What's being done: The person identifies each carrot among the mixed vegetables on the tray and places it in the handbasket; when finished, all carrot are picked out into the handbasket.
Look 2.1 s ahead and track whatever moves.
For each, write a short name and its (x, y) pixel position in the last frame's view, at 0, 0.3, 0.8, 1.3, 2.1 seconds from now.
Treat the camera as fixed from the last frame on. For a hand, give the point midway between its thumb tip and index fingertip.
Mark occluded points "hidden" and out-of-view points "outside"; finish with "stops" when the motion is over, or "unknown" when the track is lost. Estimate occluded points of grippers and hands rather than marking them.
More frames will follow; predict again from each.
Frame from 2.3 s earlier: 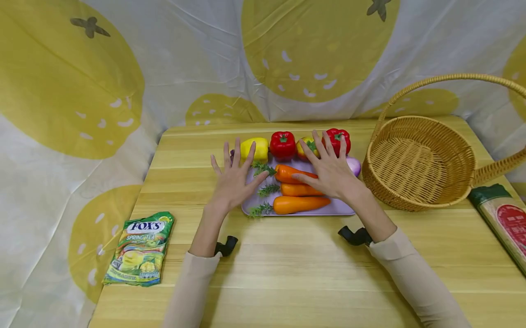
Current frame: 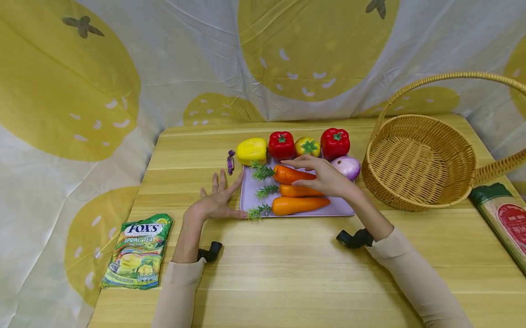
orange carrot with green leaves: (293, 175) (294, 175) (300, 172) (345, 154) (416, 133)
right hand: (283, 174) (283, 176) (288, 171) (335, 153) (403, 126)

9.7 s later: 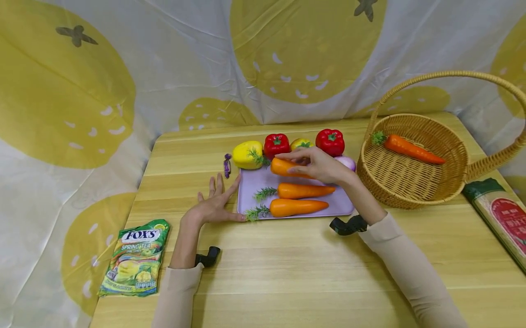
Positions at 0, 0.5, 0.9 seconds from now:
orange carrot with green leaves: (290, 169) (324, 154) hidden
right hand: (277, 165) (311, 149) unknown

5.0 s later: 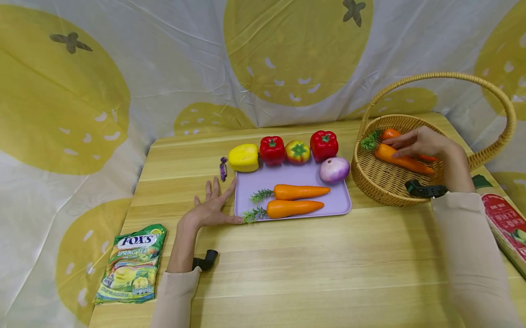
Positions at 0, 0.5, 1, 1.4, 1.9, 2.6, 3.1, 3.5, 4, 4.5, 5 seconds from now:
right hand: (384, 150) (385, 150) (384, 145) (374, 142) (313, 168) (276, 187) (275, 190) (275, 192) (275, 192) (277, 183) unknown

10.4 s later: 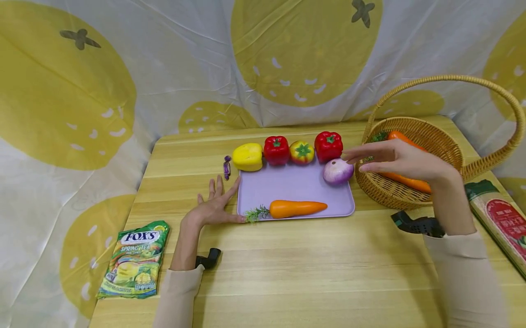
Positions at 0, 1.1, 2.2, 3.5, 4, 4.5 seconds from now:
orange carrot with green leaves: (295, 209) (295, 209) (293, 209) (315, 190) (355, 162) (404, 142)
right hand: (349, 163) (278, 202) (277, 209) (301, 188) (337, 159) (388, 138)

